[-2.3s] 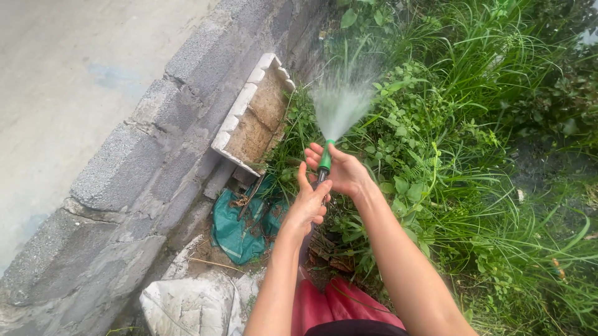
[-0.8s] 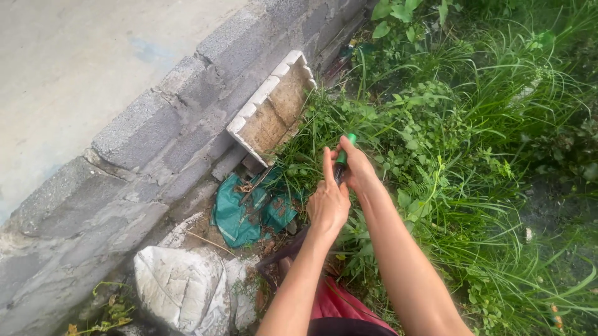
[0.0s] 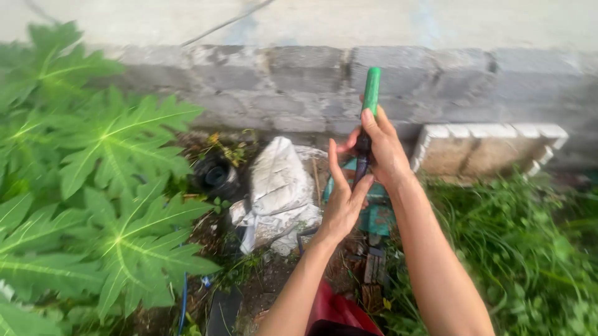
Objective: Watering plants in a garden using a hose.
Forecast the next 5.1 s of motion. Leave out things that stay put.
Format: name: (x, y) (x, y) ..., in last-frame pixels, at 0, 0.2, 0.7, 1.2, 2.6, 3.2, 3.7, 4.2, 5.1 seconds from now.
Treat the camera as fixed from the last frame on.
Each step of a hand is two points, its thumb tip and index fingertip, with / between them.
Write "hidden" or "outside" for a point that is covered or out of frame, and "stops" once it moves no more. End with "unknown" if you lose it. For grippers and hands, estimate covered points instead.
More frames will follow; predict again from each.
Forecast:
blue garden hose with green spray nozzle: (368, 117) (304, 79) (247, 47) (185, 79) outside outside outside outside outside
left hand: (365, 176)/(326, 146) (314, 175)/(295, 153) (262, 197)/(260, 202) (239, 165)/(234, 173) outside outside outside outside outside
right hand: (366, 111)/(360, 98) (300, 74)/(295, 64) (237, 34)/(229, 40) (180, 70)/(177, 80) outside outside outside outside outside

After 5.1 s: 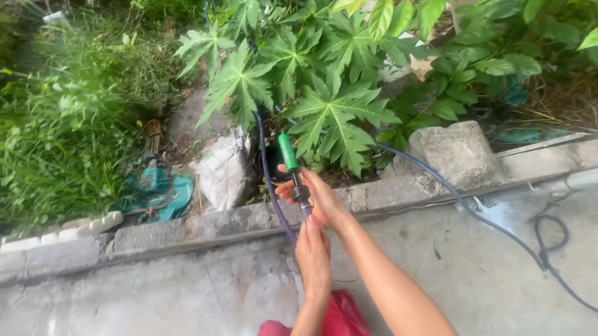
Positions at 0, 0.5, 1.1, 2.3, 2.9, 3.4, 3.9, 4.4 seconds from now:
blue garden hose with green spray nozzle: (292, 169) (245, 208) (112, 128) outside outside outside (276, 273) (291, 179)
left hand: (310, 221)/(327, 227) (265, 312)/(293, 329) (118, 210)/(158, 215) outside outside outside outside (281, 233)/(293, 253)
right hand: (301, 169)/(283, 166) (284, 240)/(275, 225) (275, 225)/(288, 225) outside outside (275, 322)/(286, 323) (271, 224)/(278, 233) (282, 148)/(286, 158)

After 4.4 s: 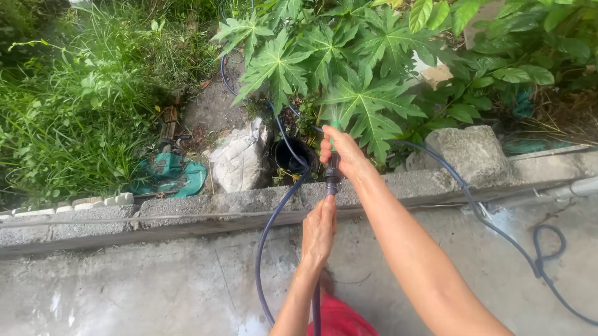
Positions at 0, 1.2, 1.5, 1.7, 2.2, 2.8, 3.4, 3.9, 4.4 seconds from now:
blue garden hose with green spray nozzle: (335, 152) (315, 113) (305, 135) (299, 137) (297, 129) (297, 157) (288, 165) (292, 142) (282, 143)
left hand: (328, 196)/(336, 217) (319, 150)/(329, 166) (308, 165)/(318, 178) (301, 169)/(310, 184) (303, 147)/(304, 159) (298, 156)/(296, 154) (290, 163)/(286, 160) (312, 154)/(292, 149) (300, 160)/(286, 154)
right hand: (324, 126)/(326, 136) (332, 108)/(319, 115) (311, 159)/(306, 160) (310, 144)/(296, 148) (299, 115)/(292, 114) (302, 175)/(301, 171) (303, 172)/(304, 171) (305, 195)/(309, 176) (317, 146)/(307, 135)

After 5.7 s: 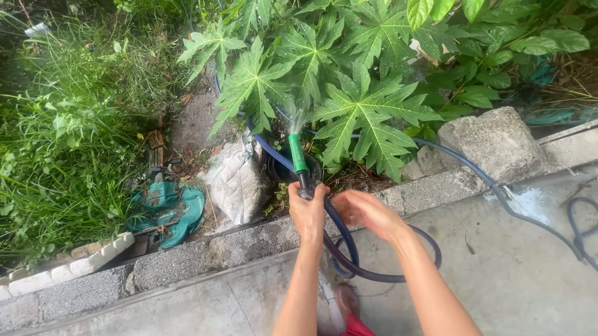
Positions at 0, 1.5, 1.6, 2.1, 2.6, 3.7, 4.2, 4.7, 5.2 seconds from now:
blue garden hose with green spray nozzle: (300, 168) (315, 187) (313, 188) (285, 172) (301, 177) (310, 184) (299, 185) (275, 175) (321, 213)
left hand: (322, 183)/(310, 185) (340, 201)/(326, 206) (339, 202)/(325, 205) (305, 177)/(296, 187) (328, 187)/(315, 194) (336, 194)/(333, 193) (317, 189)/(308, 185) (301, 172)/(296, 177) (339, 212)/(337, 206)
right hand: (346, 200)/(333, 200) (300, 146)/(288, 160) (300, 130)/(289, 140) (346, 227)/(338, 227) (318, 160)/(313, 176) (317, 167)/(311, 171) (338, 182)/(323, 159) (401, 212)/(383, 210) (313, 147)/(309, 150)

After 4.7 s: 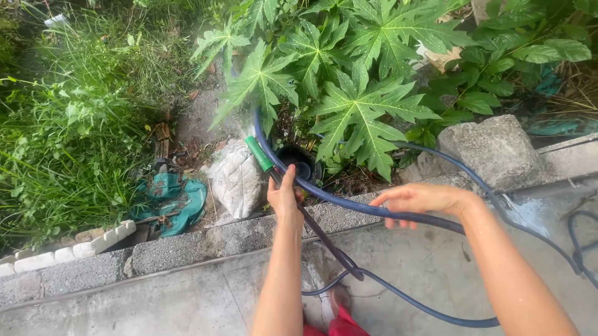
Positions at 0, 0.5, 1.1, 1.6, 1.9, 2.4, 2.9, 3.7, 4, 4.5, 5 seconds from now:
blue garden hose with green spray nozzle: (267, 167) (310, 206) (300, 171) (332, 202) (307, 173) (335, 202) (310, 187) (324, 183) (325, 204) (347, 213) (319, 222)
left hand: (293, 166)/(289, 171) (326, 205)/(325, 200) (324, 179)/(316, 177) (350, 215)/(350, 205) (318, 173)/(322, 181) (358, 208)/(356, 207) (324, 188)/(320, 188) (346, 187)/(347, 186) (341, 206)/(341, 214) (366, 222)/(362, 237) (330, 223)/(331, 237)
right hand: (385, 207)/(371, 206) (306, 142)/(303, 146) (389, 259)/(365, 251) (334, 161)/(329, 166) (367, 208)/(351, 191) (363, 181)/(351, 191) (354, 189)/(350, 192) (324, 169)/(320, 178) (373, 184)/(366, 178) (451, 314)/(433, 280) (402, 262)/(404, 248)

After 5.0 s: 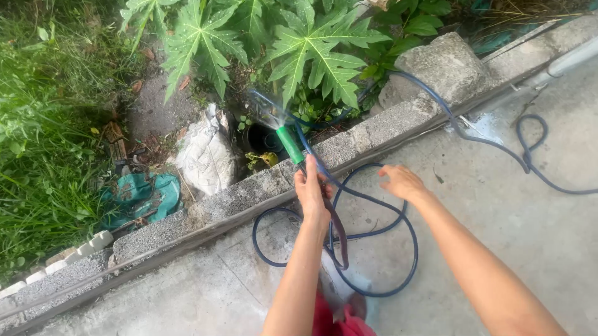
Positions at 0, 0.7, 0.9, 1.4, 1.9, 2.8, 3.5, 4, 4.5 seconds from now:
blue garden hose with green spray nozzle: (298, 160) (302, 150) (302, 150) (295, 157) (315, 159) (414, 212) (351, 178) (327, 175) (338, 172)
left hand: (308, 157)/(313, 172) (296, 142)/(311, 143) (294, 135)/(311, 137) (291, 143)/(307, 147) (315, 160)/(330, 166) (415, 218)/(428, 223) (351, 182)/(365, 187) (325, 165)/(341, 174) (339, 170)/(353, 177)
right hand: (384, 187)/(383, 174) (304, 148)/(308, 137) (302, 153)/(305, 137) (313, 149)/(317, 135) (378, 136)/(378, 137) (523, 220)/(540, 205) (356, 163)/(354, 153) (312, 151)/(316, 141) (352, 133)/(358, 122)

